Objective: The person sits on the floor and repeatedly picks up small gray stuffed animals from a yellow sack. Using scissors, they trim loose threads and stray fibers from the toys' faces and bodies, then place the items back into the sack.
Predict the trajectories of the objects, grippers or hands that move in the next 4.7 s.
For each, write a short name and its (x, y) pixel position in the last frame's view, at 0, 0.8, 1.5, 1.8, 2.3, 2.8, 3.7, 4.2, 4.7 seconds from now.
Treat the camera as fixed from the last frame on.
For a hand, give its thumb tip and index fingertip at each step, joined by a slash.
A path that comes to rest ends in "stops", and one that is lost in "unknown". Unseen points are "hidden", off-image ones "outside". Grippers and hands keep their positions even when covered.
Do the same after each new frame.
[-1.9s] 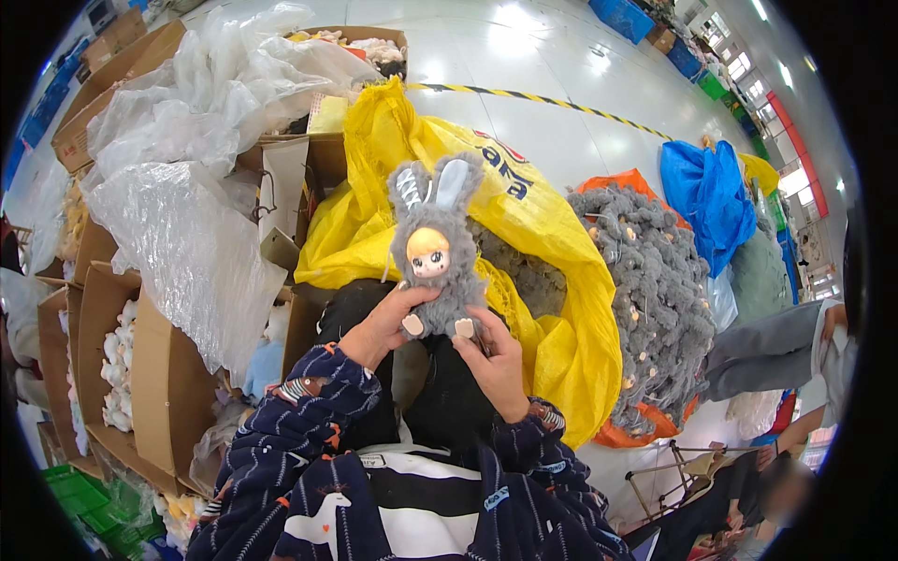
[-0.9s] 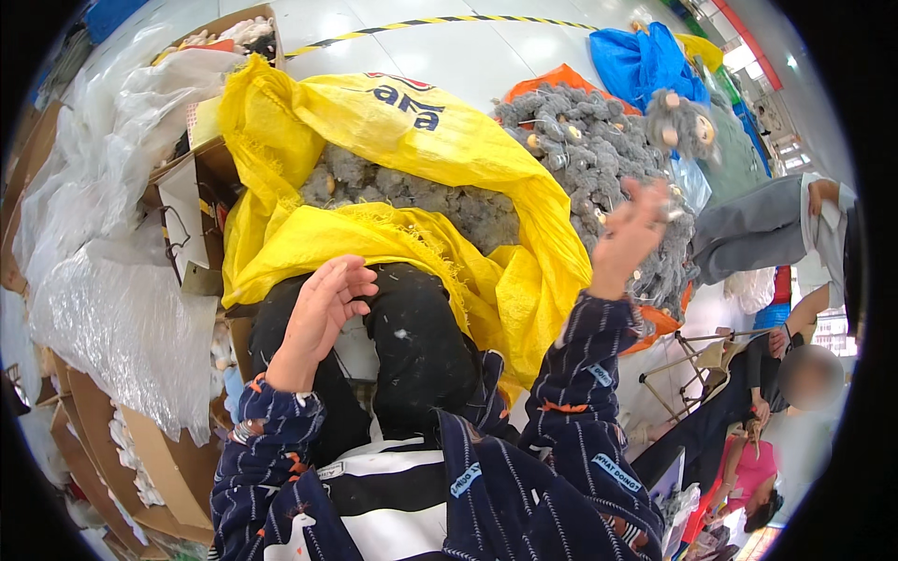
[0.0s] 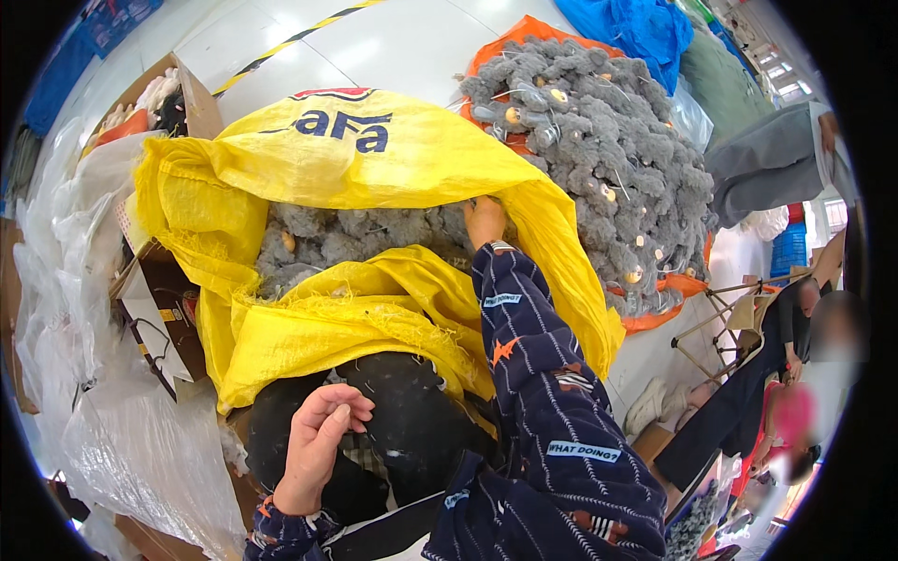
gray plush bunny doll: hidden (429, 370) (310, 412) (336, 413) (352, 396) (318, 395) (298, 362) (283, 364) (281, 374)
small dark thread scissors: hidden (548, 408) (439, 437) (389, 391) (397, 343) (421, 410) (413, 413) (357, 440) (396, 472)
left hand: (344, 409)/(355, 394) (390, 418)/(338, 397) (354, 461)/(323, 404) (371, 464)/(336, 389) (358, 453)/(358, 388) (338, 435)/(344, 390) (336, 412)/(320, 363) (318, 402)/(315, 364) (306, 403)/(323, 369)
right hand: (462, 206)/(473, 200) (512, 404)/(501, 404) (385, 444)/(388, 425) (336, 401)/(335, 372) (351, 350)/(353, 319) (387, 422)/(382, 395) (400, 407)/(391, 396) (343, 441)/(339, 430) (363, 462)/(356, 432)

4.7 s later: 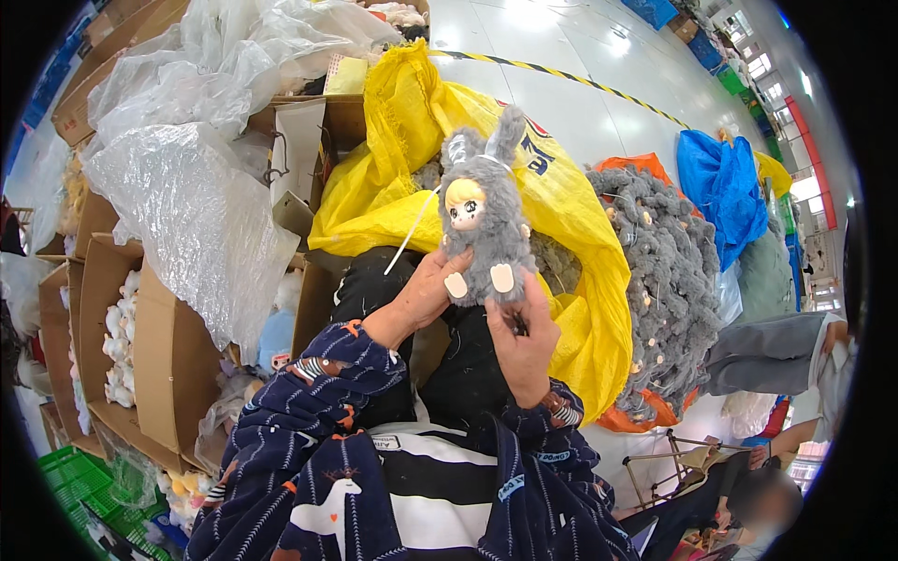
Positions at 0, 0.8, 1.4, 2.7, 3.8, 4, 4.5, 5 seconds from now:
gray plush bunny doll: (483, 217) (565, 239) hidden hidden hidden hidden hidden hidden
gray plush bunny doll: hidden hidden hidden hidden (495, 257) (505, 263) (513, 273) (517, 274)
small dark thread scissors: (515, 320) (599, 309) hidden hidden (602, 286) (583, 257) (572, 257) (567, 249)
left hand: (467, 251)/(485, 244) (456, 260)/(465, 245) (465, 273)/(472, 269) (481, 291)/(486, 285) (498, 315)/(505, 278) (500, 317)/(510, 281) (499, 319)/(504, 282) (499, 325)/(506, 276)
right hand: (488, 308)/(521, 270) (616, 289)/(607, 300) (529, 285)/(528, 288) (525, 250)/(523, 256) (562, 281)/(551, 279) (556, 253)/(549, 254) (550, 238)/(561, 223) (544, 240)/(548, 241)

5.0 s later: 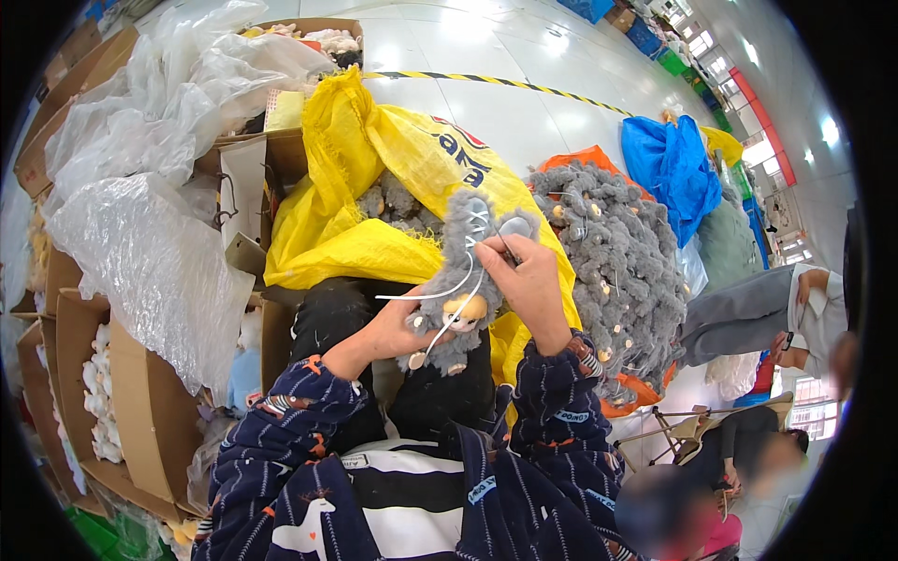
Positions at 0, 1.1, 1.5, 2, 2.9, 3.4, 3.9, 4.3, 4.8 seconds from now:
gray plush bunny doll: (463, 288) (460, 278) (462, 279) (425, 257) (413, 247) (413, 249) (417, 249) (418, 247) (391, 238)
small dark thread scissors: (508, 257) (508, 260) (486, 259) (496, 313) (496, 320) (476, 317) (431, 339) (411, 342) (407, 331)
left hand: (453, 338)/(454, 290) (442, 329)/(444, 287) (442, 330)/(442, 286) (428, 293)/(437, 271) (425, 285)/(430, 265) (422, 285)/(428, 265) (411, 273)/(430, 265) (407, 274)/(432, 271) (416, 278)/(415, 259)
right hand: (483, 252)/(489, 252) (497, 270)/(503, 242) (487, 271)/(495, 249) (479, 315)/(490, 290) (472, 318)/(478, 296) (470, 297)/(465, 300) (423, 339)/(423, 306) (408, 344)/(408, 304) (408, 332)/(407, 311)

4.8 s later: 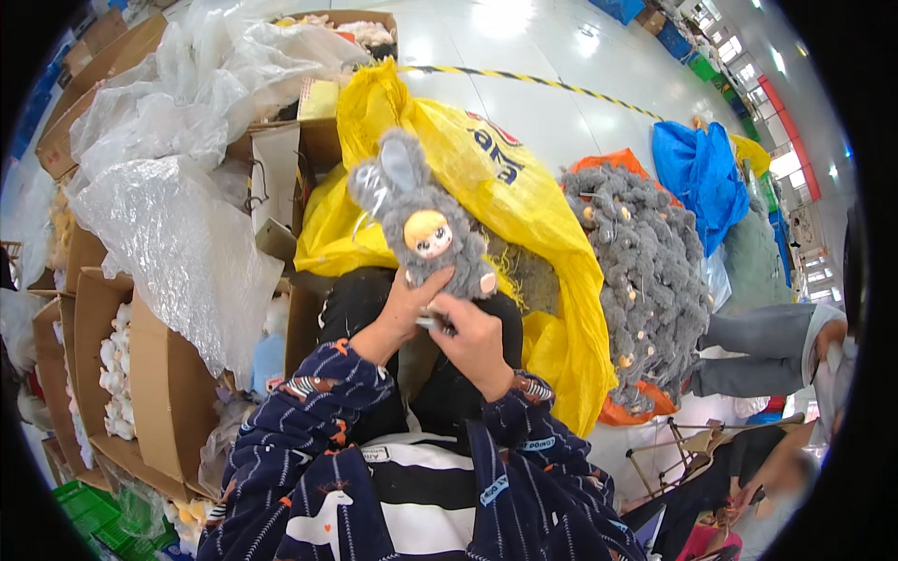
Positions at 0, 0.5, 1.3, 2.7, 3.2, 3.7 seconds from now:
gray plush bunny doll: (425, 229) (439, 232) (467, 271) (478, 294) stops
small dark thread scissors: (436, 323) (497, 309) (505, 290) (512, 310) stops
left hand: (448, 271)/(448, 251) (452, 269)/(453, 252) (468, 294)/(463, 249) (476, 313)/(471, 269) stops
right hand: (436, 324)/(437, 303) (498, 291)/(489, 283) (499, 297)/(514, 274) (504, 317)/(517, 300) unknown

